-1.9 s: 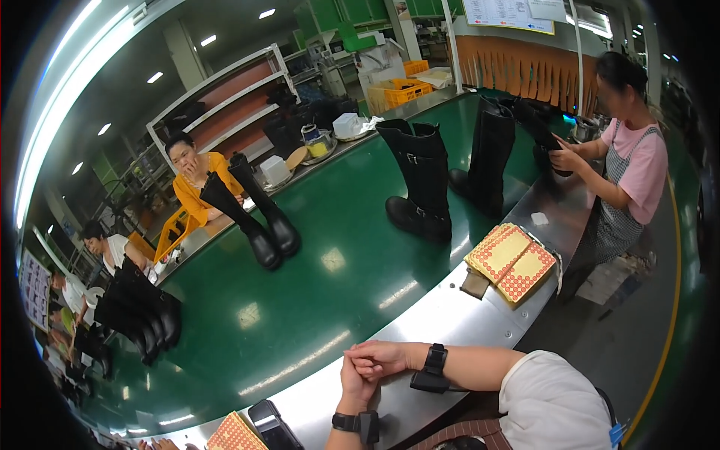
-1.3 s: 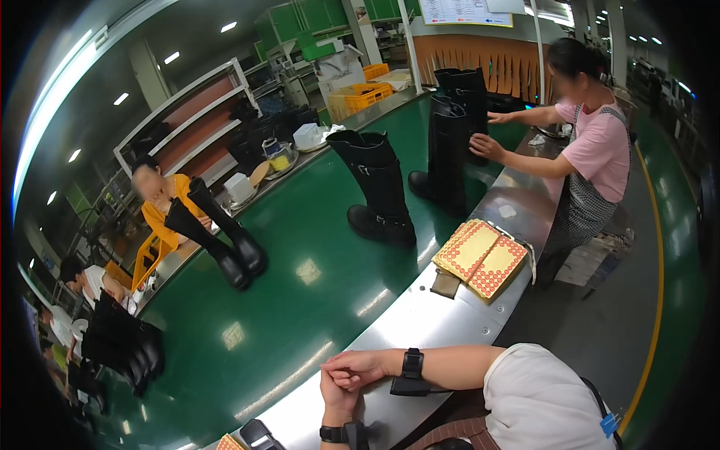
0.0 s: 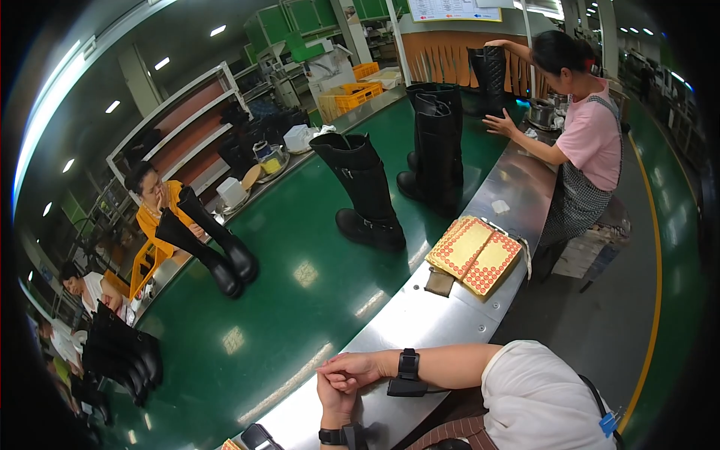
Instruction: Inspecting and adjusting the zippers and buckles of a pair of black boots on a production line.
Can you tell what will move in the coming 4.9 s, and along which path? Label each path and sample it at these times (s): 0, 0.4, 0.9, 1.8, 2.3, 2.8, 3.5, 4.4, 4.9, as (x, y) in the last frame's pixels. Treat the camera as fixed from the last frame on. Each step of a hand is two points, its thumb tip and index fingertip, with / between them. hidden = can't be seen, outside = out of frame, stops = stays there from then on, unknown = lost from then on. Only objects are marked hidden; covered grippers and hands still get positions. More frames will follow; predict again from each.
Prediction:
black tall boot with buckles: (431, 156) (431, 156) (431, 156) (431, 156) (431, 156) (431, 156) (431, 156) (431, 156) (387, 158)
left hand: (316, 362)/(330, 382) (318, 362)/(334, 378) (319, 358)/(341, 360) (336, 346)/(360, 354) (334, 347)/(359, 357) (337, 347)/(360, 357) (336, 348)/(358, 355) (334, 355)/(352, 350) (342, 354)/(356, 351)
right hand: (318, 367)/(343, 376) (319, 369)/(344, 378) (318, 369)/(341, 376) (338, 343)/(362, 355) (339, 344)/(363, 355) (337, 345)/(362, 355) (336, 346)/(362, 357) (399, 241)/(409, 238) (379, 221)/(394, 176)

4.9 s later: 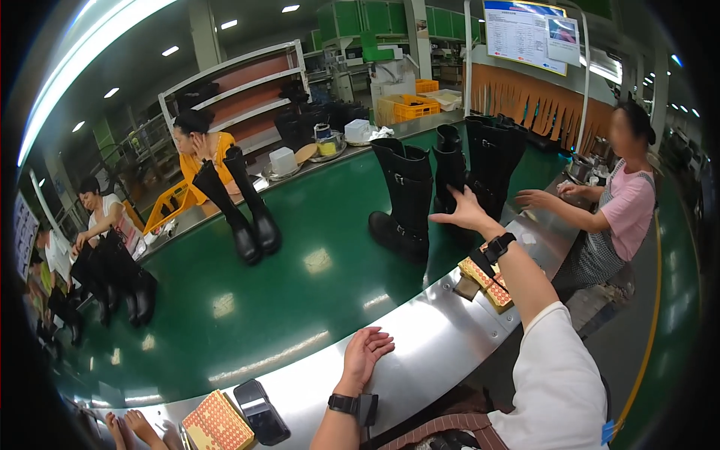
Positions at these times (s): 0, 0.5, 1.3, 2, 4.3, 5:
black tall boot with buckles: (405, 200) (403, 209) (221, 297) (187, 324) stops
black tall boot with buckles: (449, 169) (429, 164) (235, 262) (223, 300) stops
black quilted zippered boot: (484, 163) (484, 163) (484, 163) (484, 163) (371, 295) (328, 308)
black quilted zippered boot: (509, 163) (509, 163) (509, 163) (509, 163) (439, 259) (451, 254)
left hand: (365, 329)/(378, 330) (376, 325)/(388, 324) (396, 328)/(390, 316) (378, 332)/(383, 326) (389, 384)/(338, 356) (361, 398)/(317, 365)
right hand: (432, 219)/(451, 186) (419, 189)/(441, 188) (232, 294)/(253, 284) (295, 326)/(289, 301) (511, 275)/(508, 234) (463, 291)/(474, 291)

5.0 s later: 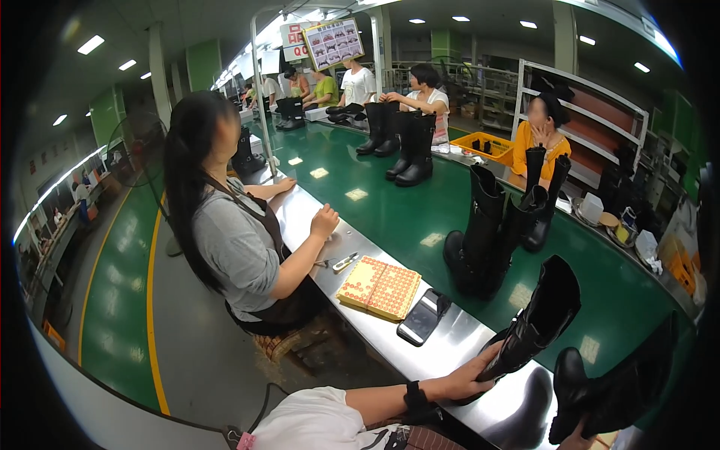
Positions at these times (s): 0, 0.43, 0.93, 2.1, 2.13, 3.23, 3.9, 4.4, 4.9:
black quilted zippered boot: (529, 326) (530, 326) (525, 325) (515, 325) stops
black quilted zippered boot: (608, 388) (599, 406) stops
left hand: (491, 385)/(508, 339) (494, 386)/(506, 344) (492, 386)/(499, 353) (491, 385)/(492, 357) stops
right hand: (585, 414)/(583, 425) (569, 422)/(585, 422) (557, 427)/(575, 426) (537, 344)/(532, 352) (536, 343)/(531, 352) unknown

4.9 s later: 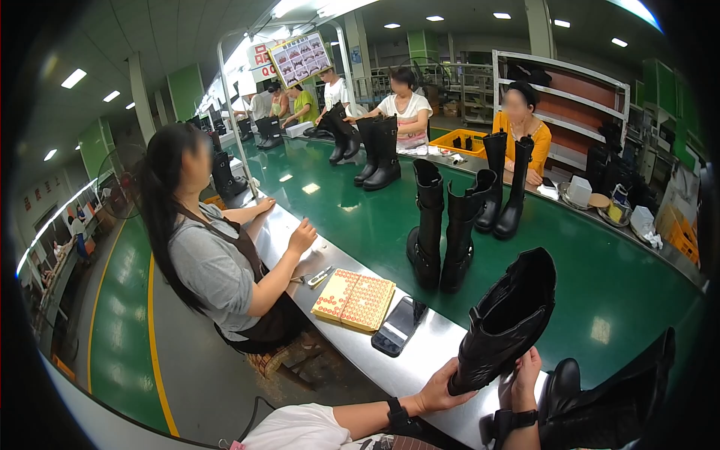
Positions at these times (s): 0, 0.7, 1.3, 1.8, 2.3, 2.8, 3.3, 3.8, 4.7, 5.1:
black quilted zippered boot: (503, 325) (462, 318) (480, 376) (469, 322) (455, 323) (463, 325) (481, 330) (492, 318) (491, 316) (499, 324)
right hand: (525, 344)/(521, 353) (522, 339)/(515, 344) (539, 328)/(525, 329) (516, 356)/(516, 346) (476, 383)/(475, 393) (471, 390)/(465, 402) (516, 364)/(501, 388) (507, 348)/(487, 367) (513, 358)/(495, 376) (548, 368)/(523, 389)

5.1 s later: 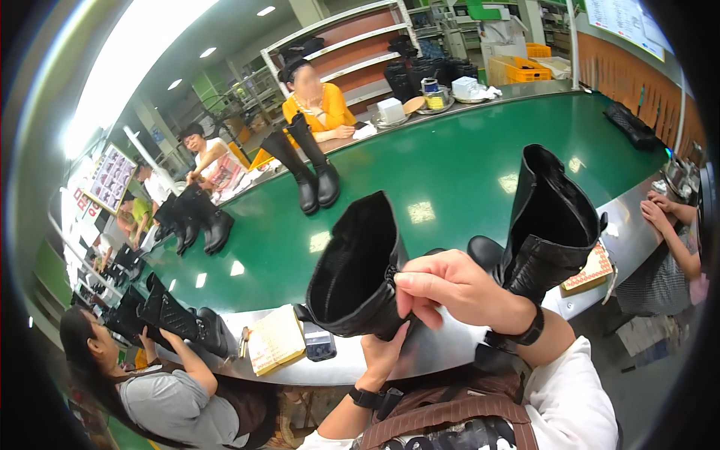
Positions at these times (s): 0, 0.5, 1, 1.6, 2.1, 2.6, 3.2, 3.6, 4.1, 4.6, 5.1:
black quilted zippered boot: (362, 276) (318, 292) (310, 294) (310, 294) (310, 294) (310, 294) (310, 294) (310, 294) (310, 291) (331, 290) (300, 301)
black quilted zippered boot: (542, 236) (542, 236) (542, 236) (539, 259) (520, 234) (537, 233) (531, 228) (524, 236) (513, 241) (505, 258) (386, 295)
left hand: (405, 323)/(387, 311) (366, 328)/(334, 324) (363, 350)/(331, 348) (494, 228)/(483, 209) (477, 249)/(462, 237) (481, 310)/(477, 313) (503, 261)/(493, 312) (451, 327)/(463, 322) (370, 344)/(354, 324) (389, 312)/(390, 297) (419, 328)/(419, 317)

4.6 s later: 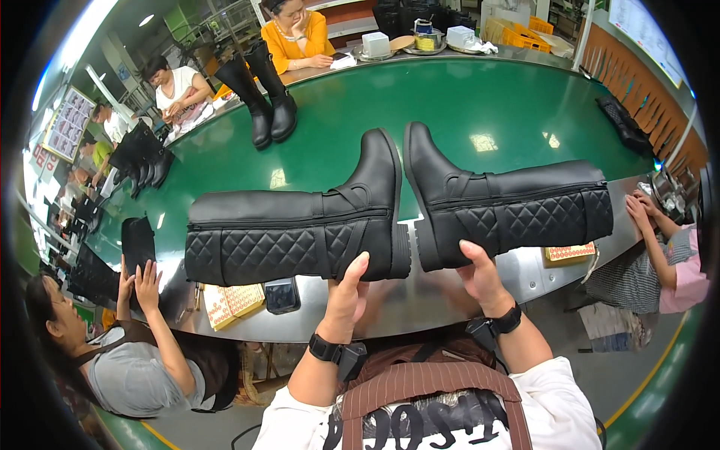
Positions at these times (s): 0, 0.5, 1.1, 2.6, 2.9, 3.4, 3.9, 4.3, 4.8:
black quilted zippered boot: (304, 231) (264, 242) (508, 245) (331, 130) (333, 129) (331, 127) (325, 130) (335, 126) (358, 142)
black quilted zippered boot: (501, 214) (365, 239) (418, 235) (402, 124) (404, 123) (406, 116) (415, 115) (406, 123) (421, 136)
left hand: (368, 259)/(370, 241) (396, 278)/(397, 266) (348, 209)/(356, 196) (321, 211)/(344, 198) (319, 209)/(342, 195) (322, 207)/(343, 194) (328, 211)/(333, 199) (326, 215)/(371, 200) (347, 211)/(381, 204)
right hand: (460, 244)/(444, 236) (426, 260)/(432, 205) (437, 189)/(412, 190) (443, 190)/(426, 186) (441, 186)/(423, 182) (444, 185)/(427, 182) (448, 188)/(438, 179) (443, 198)/(409, 194) (427, 204)/(395, 205)

